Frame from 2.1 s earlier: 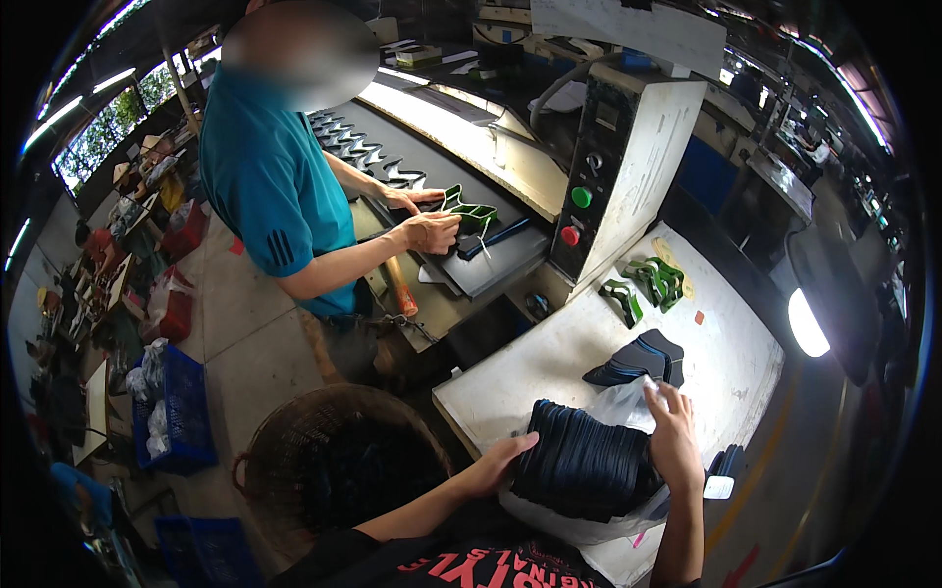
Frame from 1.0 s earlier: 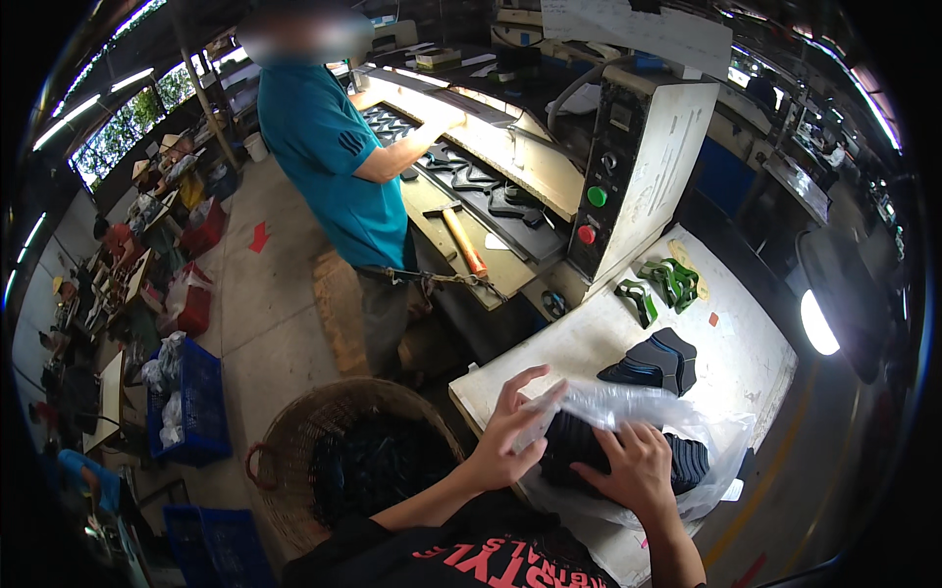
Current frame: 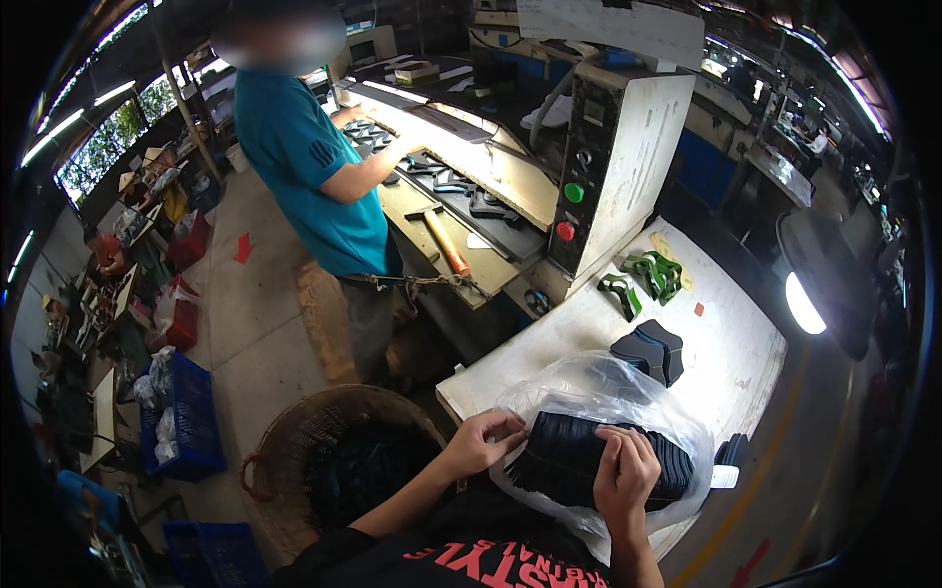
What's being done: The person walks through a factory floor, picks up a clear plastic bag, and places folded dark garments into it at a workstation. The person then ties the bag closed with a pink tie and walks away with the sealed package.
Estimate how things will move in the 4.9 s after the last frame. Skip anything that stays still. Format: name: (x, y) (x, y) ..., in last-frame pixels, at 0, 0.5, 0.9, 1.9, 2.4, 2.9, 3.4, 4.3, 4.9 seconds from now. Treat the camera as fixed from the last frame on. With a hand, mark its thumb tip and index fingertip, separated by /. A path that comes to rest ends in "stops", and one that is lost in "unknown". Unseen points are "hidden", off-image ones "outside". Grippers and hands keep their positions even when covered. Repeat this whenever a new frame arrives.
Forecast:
clear plastic bag: (603, 438) (589, 441) (602, 436) (612, 437) (606, 422) (608, 435) (605, 438) (631, 446) (627, 438)
left hand: (520, 439)/(522, 434) (486, 435)/(500, 426) (512, 427)/(512, 443) (544, 445)/(547, 429) (525, 441)/(538, 399) (500, 486)/(516, 463) (477, 512)/(483, 513) (494, 428)/(488, 459) (515, 454)/(511, 480)
right hand: (610, 439)/(603, 440) (621, 456)/(621, 439) (628, 449)/(633, 432) (642, 441)/(642, 423) (585, 438)/(583, 419) (597, 425)/(600, 422) (590, 424)/(591, 414) (731, 459)/(759, 456) (739, 460)/(746, 461)

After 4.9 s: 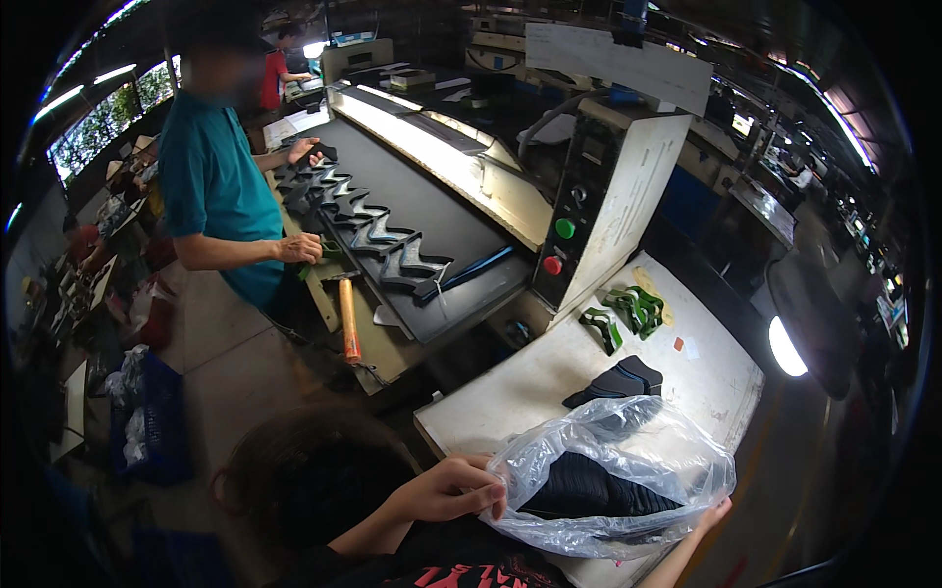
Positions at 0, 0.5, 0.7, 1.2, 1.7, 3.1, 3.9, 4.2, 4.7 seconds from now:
clear plastic bag: (611, 478) (602, 474) (608, 475) (612, 469) (624, 483) (561, 489) (583, 492) (609, 496) (592, 494)
dark fabric bundle with white label: (714, 495) (718, 499) (719, 500) (752, 509) (786, 486) (678, 526) (696, 517) (657, 503) (661, 501)
left hand: (499, 492)/(493, 516) (503, 492)/(497, 514) (502, 488)/(497, 511) (482, 441)/(500, 447) (525, 480)/(529, 461) (546, 565)/(566, 539) outside outside (649, 394)/(655, 398)
right hand: (715, 490)/(723, 490) (702, 506)/(696, 503) (711, 514)/(701, 505) (758, 543)/(764, 520) (795, 524)/(805, 499) (719, 521)/(699, 507) (694, 534)/(704, 514) (584, 507)/(624, 483) (593, 512)/(619, 484)

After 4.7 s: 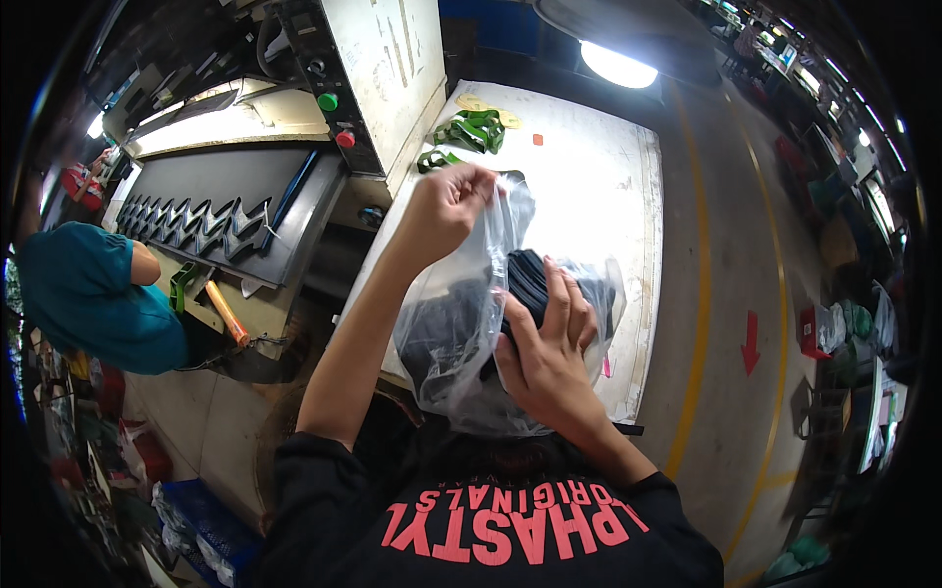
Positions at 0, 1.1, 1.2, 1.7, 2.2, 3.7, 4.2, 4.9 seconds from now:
clear plastic bag: (493, 323) (498, 303) (497, 298) (483, 354) (495, 351) (481, 351) (477, 361) (489, 361)
dark fabric bundle with white label: (537, 294) (504, 299) (504, 299) (504, 299) hidden hidden hidden hidden
left hand: (481, 191)/(493, 192) (376, 143)/(403, 158) (340, 157)/(367, 165) (474, 219)/(471, 214) (556, 274)/(540, 213) (551, 304)/(535, 206) (567, 268)/(565, 272) (554, 305)/(542, 324)
right hand: (501, 342)/(507, 298) (684, 300)/(668, 299) (689, 267)/(672, 267) (555, 264)/(557, 201) (569, 295)/(560, 264) (566, 289)/(562, 284) (567, 272)/(581, 280) (615, 309)/(597, 332)

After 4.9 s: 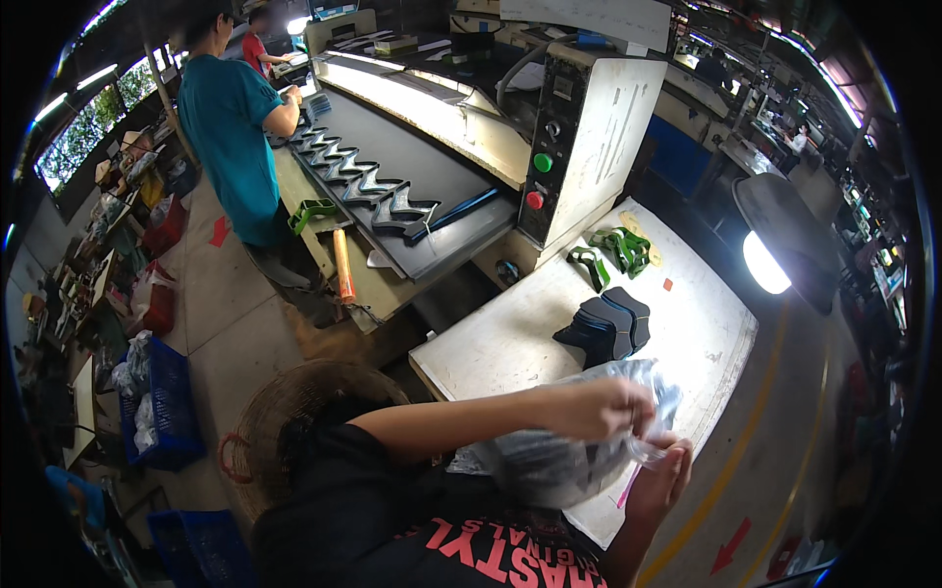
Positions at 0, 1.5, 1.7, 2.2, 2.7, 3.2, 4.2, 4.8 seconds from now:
clear plastic bag: (567, 441) (567, 452) (566, 452) (565, 446) (568, 444) (578, 444) (490, 350) (548, 415)
pink pen: (629, 487) (629, 487) (629, 487) (629, 487) (629, 487) (629, 487) (631, 463) (673, 496)
left hand: (642, 424)/(624, 433) (626, 472)/(664, 429) (607, 472)/(629, 453) (608, 462)/(614, 452) (604, 461)/(617, 446) (612, 427)/(602, 443) (412, 284)/(424, 300) (549, 359)/(540, 379)
right hand: (678, 447)/(655, 460) (606, 467)/(614, 455) (632, 458)/(614, 462) (617, 470)/(626, 464) (612, 480)/(617, 478) (588, 476)/(595, 469) (625, 483)/(627, 482) (682, 470)/(656, 472)

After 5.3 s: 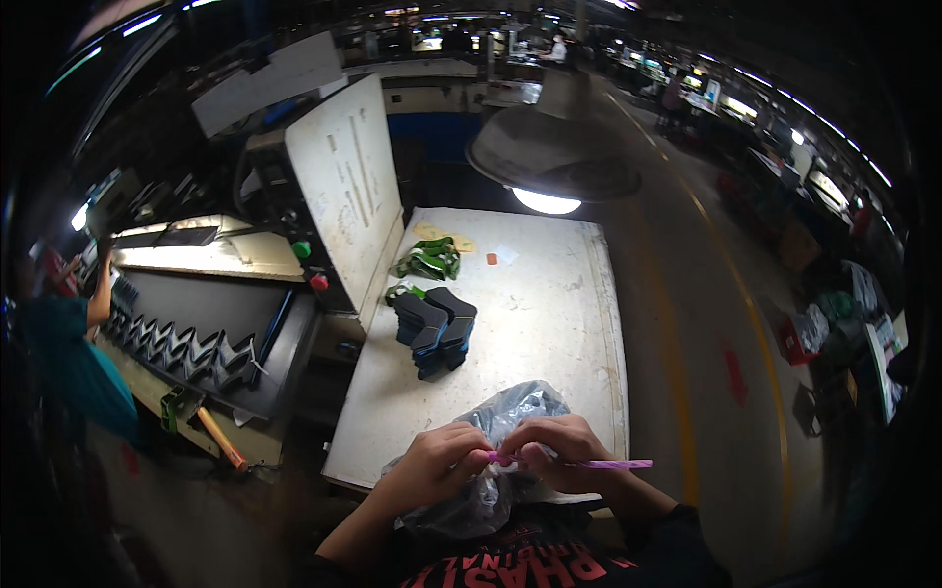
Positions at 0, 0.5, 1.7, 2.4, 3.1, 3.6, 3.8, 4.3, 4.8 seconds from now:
clear plastic bag: (478, 456) (477, 464) (477, 464) (477, 464) (562, 450) (728, 469) (710, 476) (636, 446) (627, 397)
pink pen: (577, 463) (585, 392) (285, 123) (487, 436) (672, 471) (764, 481) (730, 480) (675, 447) (641, 372)
pink pen cap: (492, 457) (329, 408) hidden hidden (416, 455) (558, 417) (560, 411) (568, 410) (571, 418)
left hand: (487, 457)/(484, 455) (322, 407)/(343, 426) (404, 452)/(402, 460) (404, 449)/(400, 457) (401, 445)/(416, 453) (553, 415)/(559, 424) (563, 410)/(560, 421) (570, 408)/(562, 422) (572, 417)/(566, 428)
right hand: (515, 452)/(504, 450) (526, 386)/(527, 368) (275, 108)/(272, 100) (465, 480)/(466, 443) (640, 469)/(661, 466) (758, 456)/(762, 470) (724, 463)/(730, 473) (660, 437)/(666, 443) (629, 368)/(631, 373)

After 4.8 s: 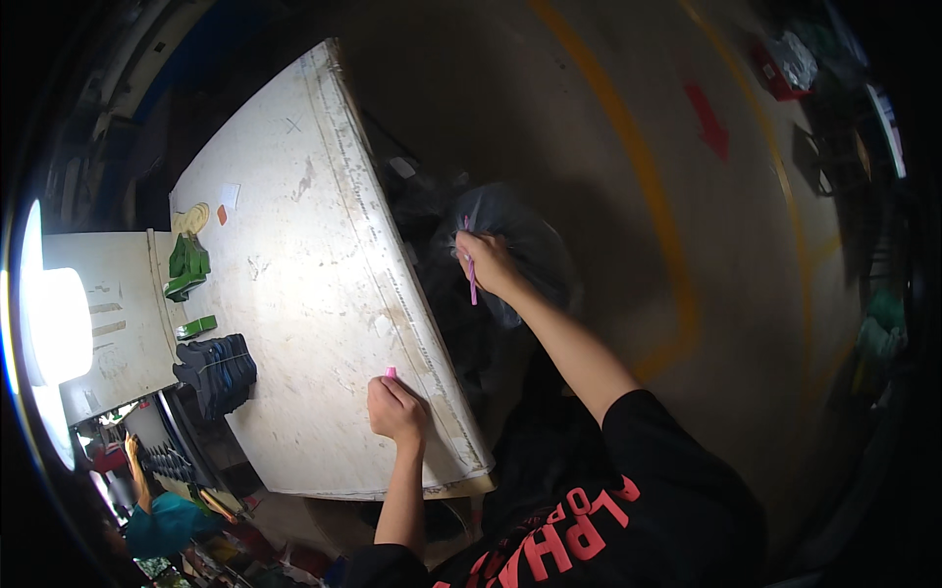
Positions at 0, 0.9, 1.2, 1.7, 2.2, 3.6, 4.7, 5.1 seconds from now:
pink pen: (471, 265) (538, 162) (564, 123) outside outside hidden outside outside
pink pen cap: (391, 373) (394, 389) (453, 229) outside outside hidden hidden hidden
left hand: (386, 379)/(391, 387) (390, 392)/(400, 398) (428, 228)/(448, 230) outside outside outside outside outside
right hand: (462, 246)/(469, 255) (450, 290)/(437, 275) (536, 115)/(531, 115) outside outside outside outside outside

